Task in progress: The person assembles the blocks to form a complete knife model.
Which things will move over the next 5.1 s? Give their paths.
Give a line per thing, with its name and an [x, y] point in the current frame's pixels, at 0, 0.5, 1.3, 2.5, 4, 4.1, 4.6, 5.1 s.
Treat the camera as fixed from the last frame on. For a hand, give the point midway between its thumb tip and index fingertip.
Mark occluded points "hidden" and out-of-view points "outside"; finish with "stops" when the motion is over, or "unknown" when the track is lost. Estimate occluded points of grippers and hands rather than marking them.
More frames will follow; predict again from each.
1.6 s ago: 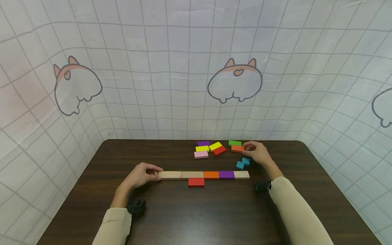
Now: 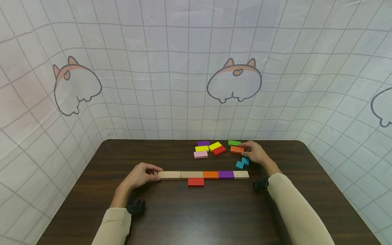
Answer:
light orange rectangular block: [237, 150] [235, 147] [229, 174] [220, 185] [213, 182] stops
right hand: [238, 148] [236, 148] [231, 173] [221, 183] [215, 180] stops

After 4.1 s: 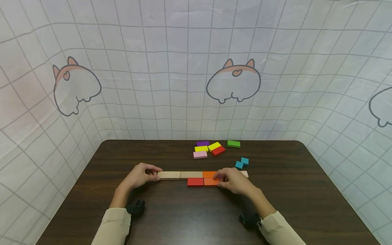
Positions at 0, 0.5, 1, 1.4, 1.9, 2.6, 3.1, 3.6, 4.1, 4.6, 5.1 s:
red rectangular block: [218, 151] [218, 151] [218, 151] [218, 151] [218, 151] [218, 151] [218, 152] [218, 154] [216, 156] [221, 159] [230, 174]
right hand: [214, 180] [214, 180] [214, 180] [218, 175] [224, 154] [221, 149] [220, 150] [219, 152] [219, 154] [223, 159] [232, 173]

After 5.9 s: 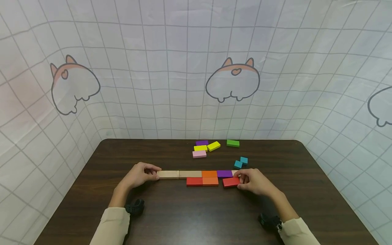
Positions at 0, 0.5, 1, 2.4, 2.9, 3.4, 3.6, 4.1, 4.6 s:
right hand: [234, 180] [235, 181] [234, 180] [229, 179] [230, 179] [232, 167] [231, 156] [236, 144] [235, 142]

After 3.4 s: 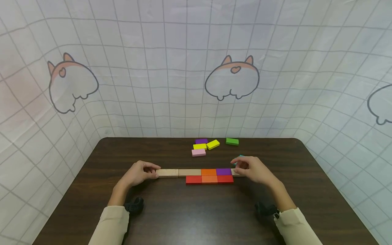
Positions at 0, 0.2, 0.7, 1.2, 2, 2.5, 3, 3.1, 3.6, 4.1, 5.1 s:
green rectangular block: [232, 142] [232, 142] [232, 142] [232, 142] [231, 143] [230, 146] [227, 149] [226, 152] [219, 172] [212, 188] [206, 191]
right hand: [231, 166] [230, 155] [236, 143] [235, 141] [233, 143] [232, 144] [230, 147] [229, 149] [222, 170] [215, 184] [210, 187]

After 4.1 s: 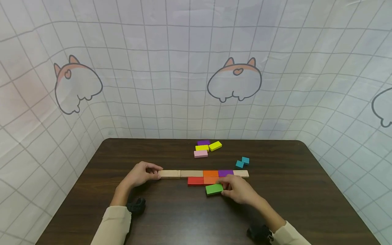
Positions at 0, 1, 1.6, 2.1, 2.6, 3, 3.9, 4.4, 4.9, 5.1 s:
green rectangular block: [214, 189] [208, 192] [201, 190] [196, 189] stops
right hand: [217, 185] [212, 189] [204, 187] [200, 186] [199, 186] [199, 186] [217, 150] [220, 145] [217, 144] [216, 145]

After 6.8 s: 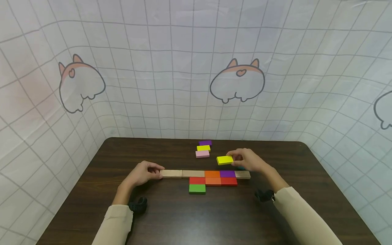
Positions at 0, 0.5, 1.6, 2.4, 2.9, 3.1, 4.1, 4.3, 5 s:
yellow rectangular block: [225, 160] [229, 175] [223, 191] [222, 191] [220, 189] [218, 188] [214, 188] stops
right hand: [227, 158] [231, 173] [225, 187] [226, 188] [222, 186] [221, 186] [217, 186] [217, 186] [216, 167]

